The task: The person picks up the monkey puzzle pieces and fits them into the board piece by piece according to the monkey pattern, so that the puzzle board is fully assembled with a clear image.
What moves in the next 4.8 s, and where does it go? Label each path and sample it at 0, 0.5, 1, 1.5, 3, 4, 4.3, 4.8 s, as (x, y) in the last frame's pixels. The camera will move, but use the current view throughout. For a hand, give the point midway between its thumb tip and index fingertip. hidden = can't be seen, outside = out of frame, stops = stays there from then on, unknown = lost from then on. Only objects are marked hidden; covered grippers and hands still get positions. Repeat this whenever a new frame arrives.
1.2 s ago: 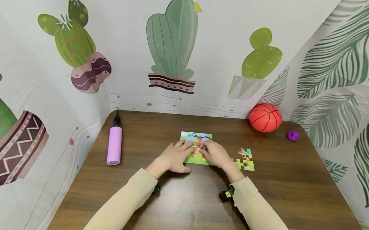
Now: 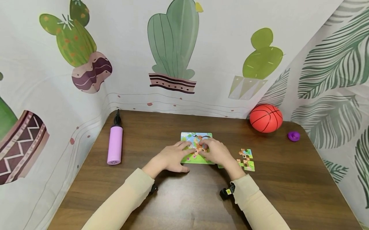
blue and green edge puzzle piece: (247, 153) (247, 153) (247, 153) (247, 153) (247, 151) (246, 148) (237, 146) (216, 145)
right hand: (199, 149) (198, 147) (199, 148) (200, 147) (249, 155) (251, 147) (242, 144) (220, 144)

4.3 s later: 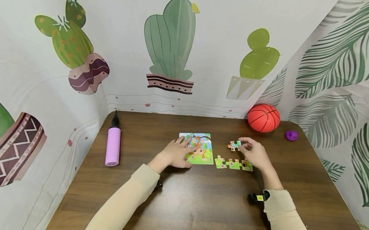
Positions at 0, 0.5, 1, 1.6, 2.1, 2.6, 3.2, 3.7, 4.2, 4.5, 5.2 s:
blue and green edge puzzle piece: (235, 146) (214, 145) (206, 144) stops
green corner puzzle piece with flowers: (221, 163) (221, 163) (221, 163) (221, 163) (221, 163) (221, 163) (221, 164) (220, 163) (220, 164) (220, 164) (207, 158)
right hand: (240, 144) (218, 144) (209, 144) (209, 145) (211, 146) (223, 157) (223, 166) (224, 166) (224, 166) (224, 165) (210, 156)

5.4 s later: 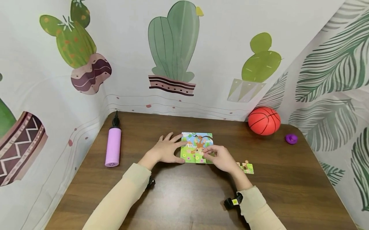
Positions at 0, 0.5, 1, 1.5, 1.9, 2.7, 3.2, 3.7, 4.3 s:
green corner puzzle piece with flowers: (200, 157) (188, 154) (186, 155) stops
right hand: (203, 155) (193, 152) (191, 153) (206, 151) (227, 153) (237, 167) (238, 168) (239, 168) (237, 164)

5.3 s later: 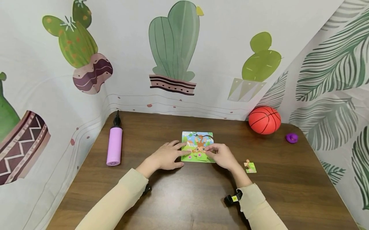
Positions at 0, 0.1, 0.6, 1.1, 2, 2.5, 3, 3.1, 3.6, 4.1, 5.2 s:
green and orange corner puzzle piece: (250, 167) (250, 167) (250, 167) (250, 167) (251, 167) (250, 167) (249, 167) (247, 166) (231, 159) (214, 155) (212, 154)
left hand: (188, 159) (188, 159) (189, 160) (190, 161) (191, 163) (192, 154) (198, 150) (200, 149) (203, 147) stops
right hand: (206, 153) (204, 152) (201, 151) (215, 151) (252, 166) (253, 171) (251, 170) (249, 168) (234, 163) (217, 158) (213, 153)

